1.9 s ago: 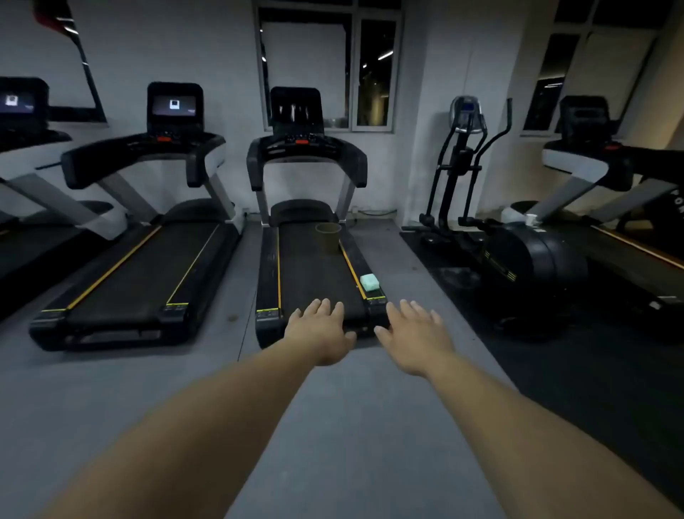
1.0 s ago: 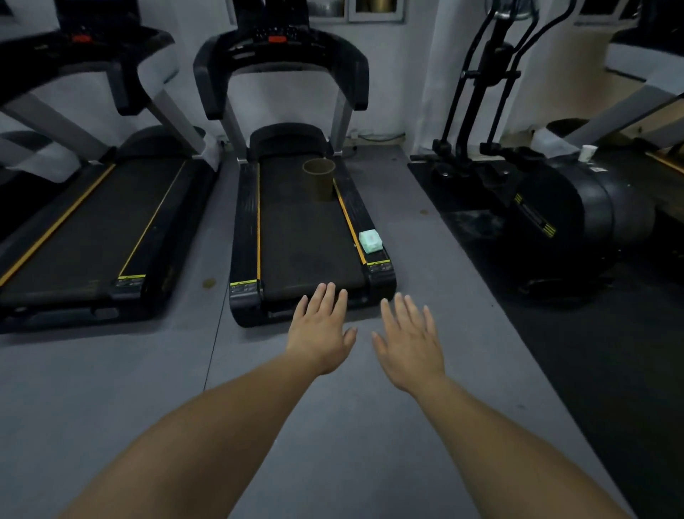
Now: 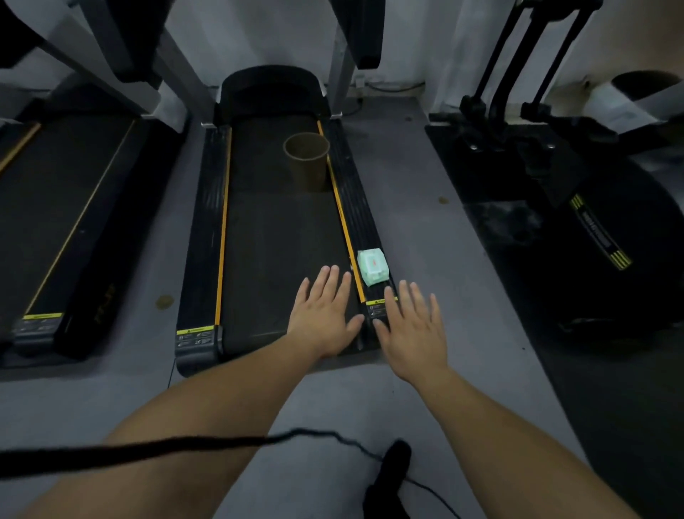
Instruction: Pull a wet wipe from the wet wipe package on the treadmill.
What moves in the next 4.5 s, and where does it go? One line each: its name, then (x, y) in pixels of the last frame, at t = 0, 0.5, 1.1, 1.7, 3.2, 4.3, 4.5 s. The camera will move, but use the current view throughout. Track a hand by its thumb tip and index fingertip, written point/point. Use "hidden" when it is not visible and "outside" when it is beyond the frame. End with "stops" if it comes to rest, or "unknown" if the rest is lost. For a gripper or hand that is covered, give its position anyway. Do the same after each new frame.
left hand: (361, 310)/(345, 268) (371, 248)/(356, 218) (362, 239)/(354, 218) (368, 271)/(358, 248) (372, 273)/(362, 249) (376, 269)/(369, 251) (376, 269)/(369, 252)
right hand: (378, 318)/(391, 293) (388, 247)/(394, 234) (369, 239)/(376, 233) (369, 262)/(379, 255) (371, 257)/(372, 256) (380, 254)/(377, 253) (382, 246)/(379, 246)

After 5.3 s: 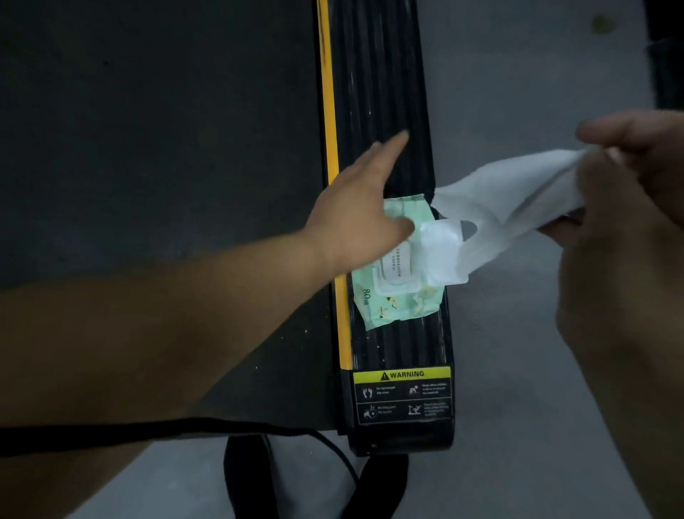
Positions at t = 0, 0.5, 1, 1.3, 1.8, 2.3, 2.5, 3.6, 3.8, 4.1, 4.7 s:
white wet wipe: (406, 195) (401, 162) (384, 163) (371, 195) (344, 165) (332, 158) (335, 160) (398, 253) (404, 252) (413, 252) (411, 262)
left hand: (409, 226)/(404, 134) (401, 131)/(409, 132) (371, 182)/(361, 205) (362, 206)/(350, 228) (333, 166)/(334, 193) (318, 160)/(319, 187) (320, 161)/(318, 190) (382, 186)/(392, 216) (394, 197)/(398, 217) (376, 232)/(379, 241) (362, 218)/(356, 190)

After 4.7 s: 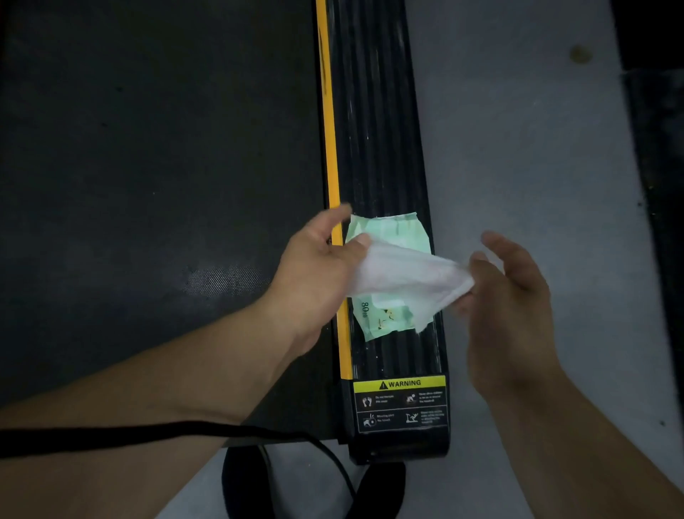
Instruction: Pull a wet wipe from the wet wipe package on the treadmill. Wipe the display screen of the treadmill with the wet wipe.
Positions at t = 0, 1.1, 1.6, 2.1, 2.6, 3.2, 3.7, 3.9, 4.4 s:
white wet wipe: (408, 277) (428, 261) (437, 267) (501, 183) hidden hidden hidden hidden hidden
left hand: (363, 238)/(357, 212) (369, 232)/(378, 241) (430, 256)/(411, 236) (516, 67)/(489, 133) unknown
right hand: (479, 257)/(482, 230) (475, 233)/(460, 250) (464, 242)/(452, 237) (645, 39)/(511, 91) unknown

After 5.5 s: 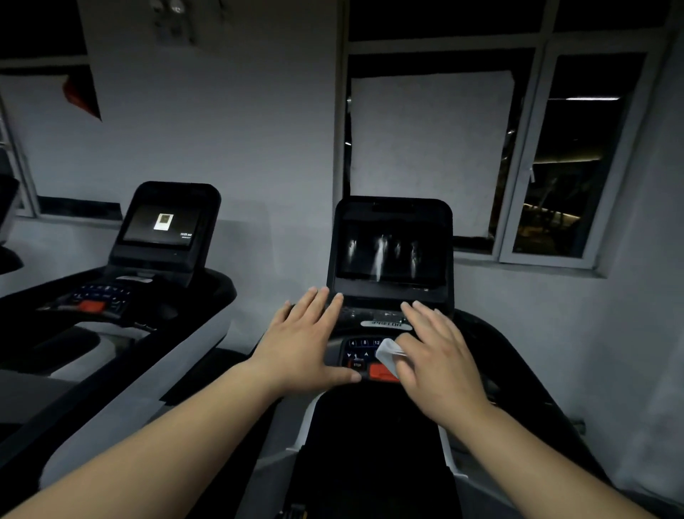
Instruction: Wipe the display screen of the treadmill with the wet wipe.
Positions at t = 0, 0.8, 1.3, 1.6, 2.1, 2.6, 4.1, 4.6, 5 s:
white wet wipe: (389, 355) (345, 281) (364, 265) (363, 262) (356, 250) (357, 248) (349, 235) (351, 250) (349, 245)
left hand: (361, 372)/(340, 287) (336, 290)/(328, 242) (362, 265)/(350, 230) (364, 261)/(354, 230) (350, 252)/(343, 224) (348, 250)/(343, 223) (338, 258)/(339, 230) stops
right hand: (400, 357)/(399, 353) (351, 284)/(353, 281) (367, 268)/(369, 265) (366, 263)/(368, 261) (360, 253)/(360, 248) (361, 248)/(362, 246) (352, 246)/(353, 241) (352, 262)/(349, 257) (351, 252)/(349, 250)

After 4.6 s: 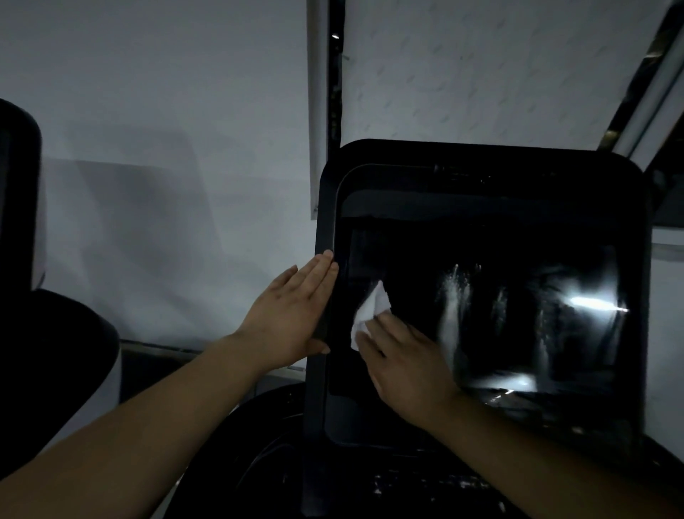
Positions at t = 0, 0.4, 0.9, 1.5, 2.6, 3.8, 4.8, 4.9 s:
white wet wipe: (371, 310) (363, 295) (364, 254) (358, 282) (357, 245) (379, 272) (399, 244) (398, 273)
left hand: (333, 346)/(333, 259) (331, 346)/(332, 259) (330, 347)/(332, 260) (329, 350)/(332, 262) (329, 349)/(331, 260) (343, 350)/(338, 255) (336, 347)/(346, 259) (336, 346)/(346, 258)
right hand: (375, 355)/(366, 331) (372, 320)/(364, 310) (375, 276)/(365, 254) (364, 305)/(354, 279) (363, 266)/(358, 250) (382, 293)/(377, 269) (401, 270)/(397, 242) (402, 298)/(396, 269)

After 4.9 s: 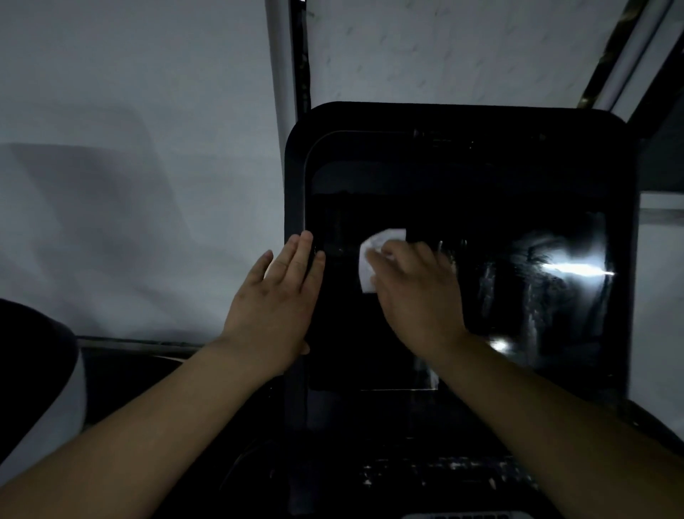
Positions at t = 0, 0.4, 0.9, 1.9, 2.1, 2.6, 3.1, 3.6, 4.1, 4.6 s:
white wet wipe: (377, 255) (378, 291) (395, 324) (393, 345) (396, 257) (403, 310) (426, 226) (418, 349) (429, 219) (424, 345)
left hand: (313, 339)/(319, 242) (333, 339)/(328, 240) (375, 328)/(360, 240) (375, 328)/(360, 239) (373, 330)/(361, 239) (379, 332)/(365, 237) (391, 332)/(389, 238) stops
right hand: (383, 281)/(375, 250) (387, 316)/(377, 288) (405, 348)/(394, 320) (403, 368)/(391, 343) (407, 283)/(397, 252) (412, 334)/(405, 310) (433, 254)/(425, 224) (426, 369)/(420, 354) (443, 243)/(438, 211) (432, 360)/(423, 344)

